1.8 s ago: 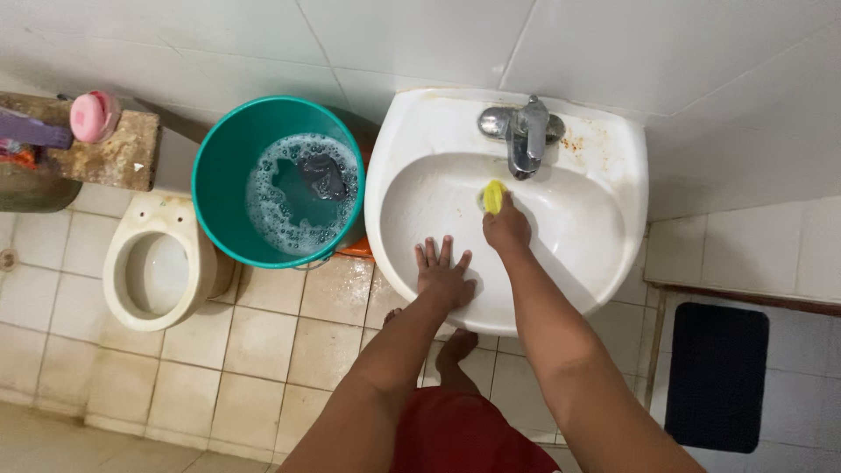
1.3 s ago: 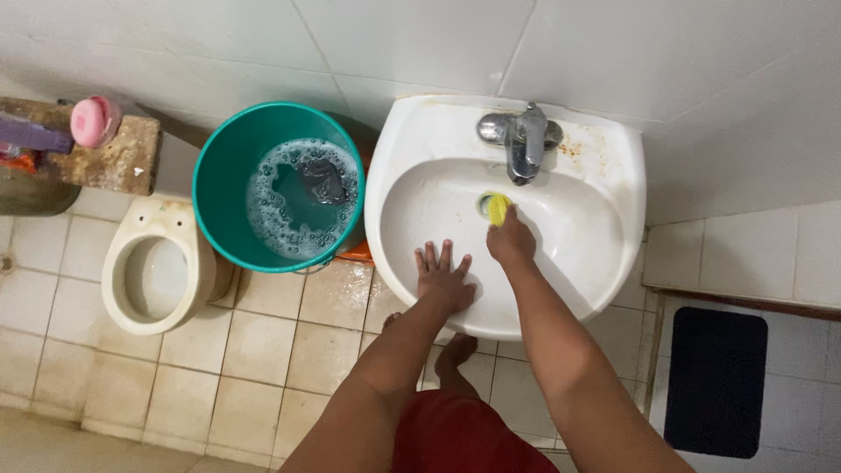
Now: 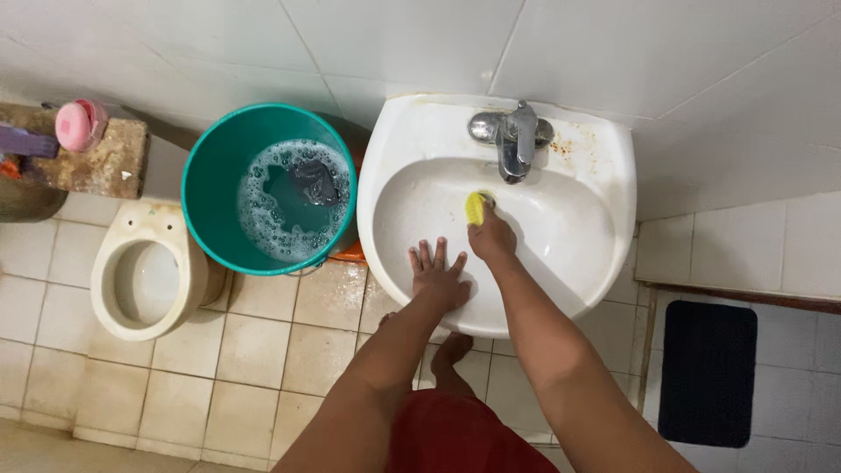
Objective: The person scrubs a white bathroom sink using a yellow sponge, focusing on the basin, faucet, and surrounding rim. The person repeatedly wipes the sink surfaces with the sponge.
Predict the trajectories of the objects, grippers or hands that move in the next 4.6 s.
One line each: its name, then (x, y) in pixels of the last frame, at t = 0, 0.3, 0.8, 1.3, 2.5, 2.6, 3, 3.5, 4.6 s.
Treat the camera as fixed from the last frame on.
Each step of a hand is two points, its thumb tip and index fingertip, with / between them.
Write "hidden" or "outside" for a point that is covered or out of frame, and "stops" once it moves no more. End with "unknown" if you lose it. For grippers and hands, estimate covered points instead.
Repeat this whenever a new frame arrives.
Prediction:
yellow scrubbing sponge: (474, 208) (475, 203) (488, 200) (483, 202) (484, 214) (496, 207) (479, 200) (473, 205) (473, 198)
right hand: (472, 226)/(489, 201) (473, 221)/(491, 196) (484, 214)/(503, 190) (482, 218)/(499, 194) (481, 228)/(497, 204) (491, 225)/(511, 202) (475, 215)/(495, 192) (469, 220)/(485, 196) (474, 213)/(482, 186)

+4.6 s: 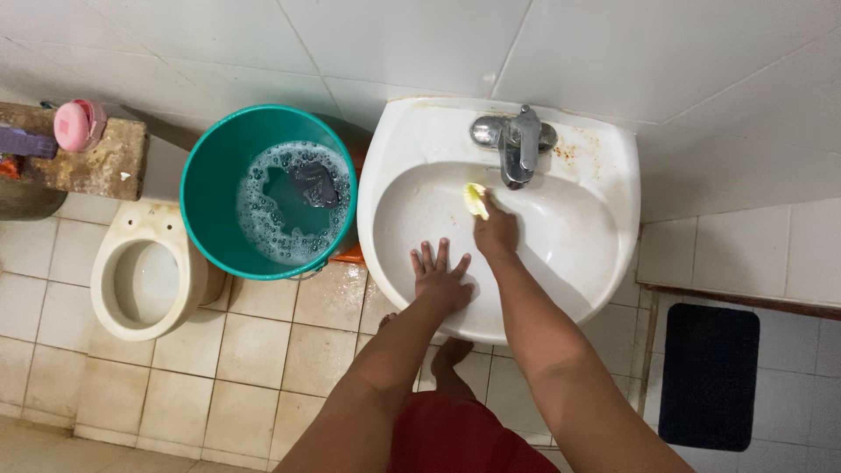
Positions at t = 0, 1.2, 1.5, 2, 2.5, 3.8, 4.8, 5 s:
yellow scrubbing sponge: (476, 201) (493, 215) (486, 230) (504, 224) (511, 211) (475, 237) (479, 232) (454, 253)
left hand: (471, 287)/(468, 255) (473, 284)/(469, 254) (474, 283)/(469, 253) (472, 284)/(467, 253) (473, 284)/(468, 253) (473, 285)/(467, 253) (459, 302)/(444, 289) (462, 301)/(444, 292)
right hand: (476, 216)/(484, 190) (486, 232)/(503, 206) (482, 244)/(502, 218) (497, 237)/(521, 213) (501, 227)/(527, 204) (473, 253)/(489, 227) (475, 253)/(488, 225) (454, 267)/(463, 236)

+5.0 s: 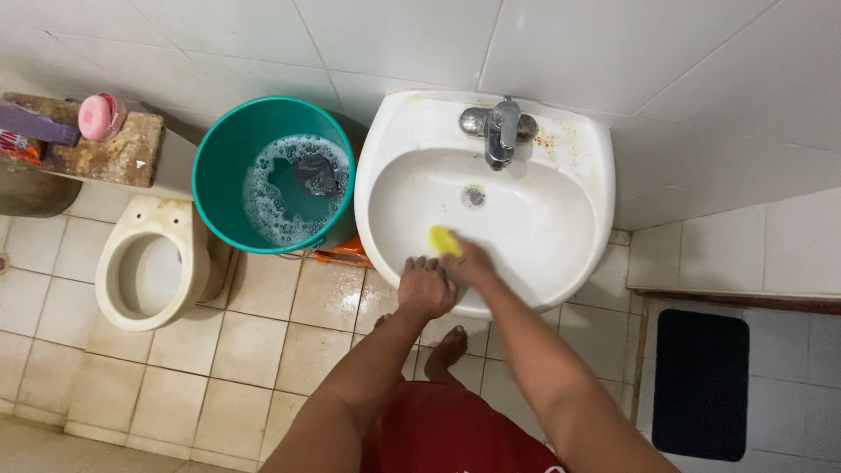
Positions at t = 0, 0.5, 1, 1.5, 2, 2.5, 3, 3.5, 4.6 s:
yellow scrubbing sponge: (445, 242) (446, 250) (448, 257) (453, 264) (466, 266) (504, 249) (509, 243) (507, 240) (523, 221)
left hand: (451, 280)/(435, 275) (455, 281)/(434, 281) (449, 281)/(435, 282) (449, 281)/(435, 280) (448, 281)/(442, 277) (446, 277)/(433, 276) (481, 294)/(473, 274) (491, 293)/(480, 275) (496, 292)/(475, 266)
right hand: (445, 255)/(454, 227) (449, 266)/(457, 241) (447, 273)/(455, 252) (456, 283)/(462, 270) (467, 282)/(475, 275) (503, 264)/(513, 247) (509, 260)/(520, 244) (507, 260)/(520, 235) (512, 251)/(518, 217)

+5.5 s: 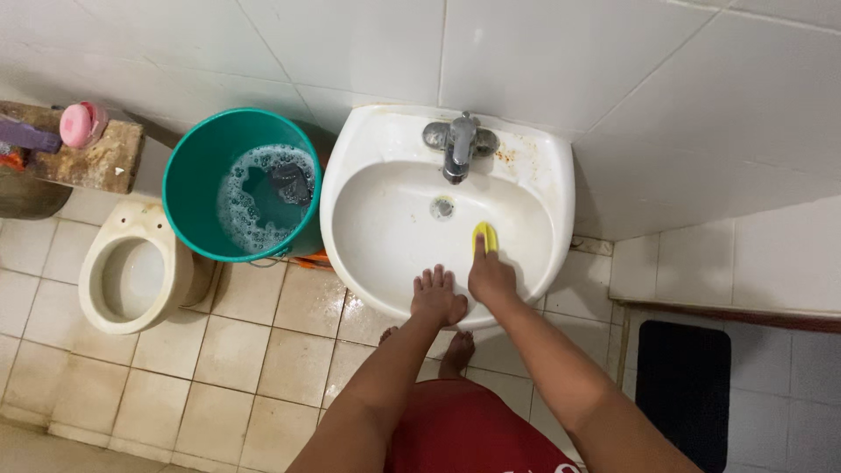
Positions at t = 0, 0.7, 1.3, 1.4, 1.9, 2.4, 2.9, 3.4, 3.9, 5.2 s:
yellow scrubbing sponge: (485, 238) (486, 216) (483, 241) (485, 244) (489, 229) (474, 220) (472, 219) (472, 216) (473, 250) (520, 237)
left hand: (459, 296)/(448, 270) (461, 294)/(449, 268) (465, 293)/(451, 266) (465, 293)/(451, 266) (463, 295)/(451, 267) (463, 294)/(452, 267) (463, 294)/(450, 264) (464, 293)/(450, 265) (458, 289)/(450, 268) (472, 281)/(464, 250)
right hand: (479, 264)/(482, 233) (481, 241)/(487, 209) (478, 272)/(485, 238) (479, 270)/(487, 238) (484, 249)/(492, 217) (474, 248)/(477, 211) (472, 246)/(474, 208) (471, 246)/(474, 207) (472, 277)/(475, 238) (513, 248)/(507, 231)

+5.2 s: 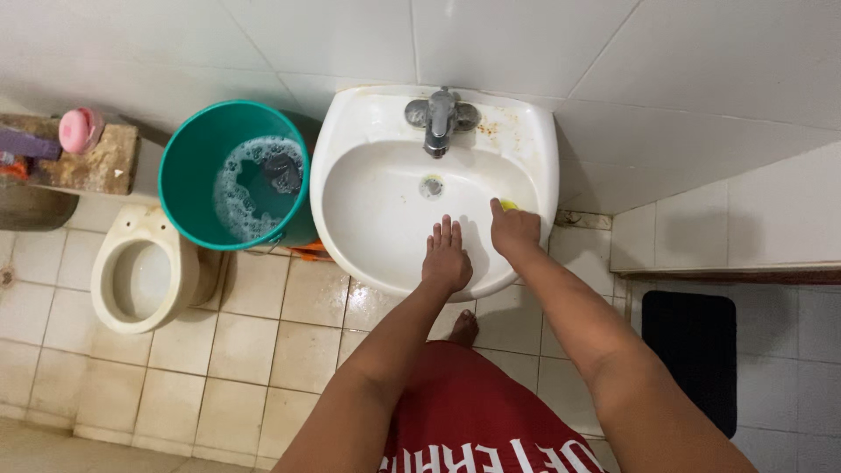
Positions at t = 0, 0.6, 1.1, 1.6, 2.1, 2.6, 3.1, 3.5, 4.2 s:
yellow scrubbing sponge: (507, 206) (509, 211) (515, 189) (522, 164) (530, 155) (528, 166) (528, 166) (524, 154) (518, 131)
left hand: (462, 252)/(453, 223) (504, 256)/(484, 220) (516, 282)/(513, 242) (517, 285)/(517, 239) stops
right hand: (500, 217)/(495, 202) (499, 234)/(513, 200) (504, 209)/(523, 173) (511, 182)/(534, 149) (518, 170)/(546, 136) (519, 183)/(547, 152) (516, 178)/(544, 143) (514, 169)/(540, 136) (507, 145)/(535, 114)

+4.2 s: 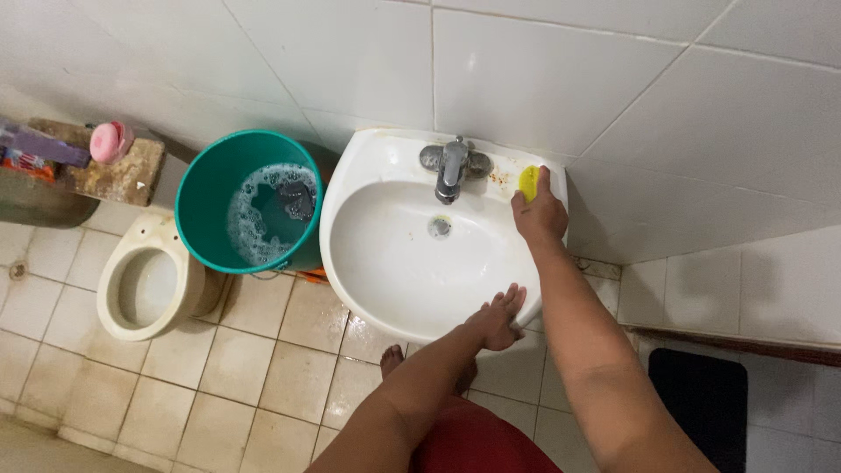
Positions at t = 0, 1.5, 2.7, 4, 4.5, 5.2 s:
yellow scrubbing sponge: (530, 181) (539, 215) (539, 171) (524, 187) (519, 201) (516, 191)
left hand: (524, 334)/(523, 286) (523, 334)/(523, 285) (522, 336)/(524, 286) (512, 282)/(499, 243) (497, 207)/(491, 168) (466, 188)/(470, 140)
right hand: (518, 194)/(547, 167) (529, 227)/(555, 198) (529, 184)/(556, 155) (514, 201)/(539, 173) (509, 215)/(535, 185) (505, 205)/(531, 180)

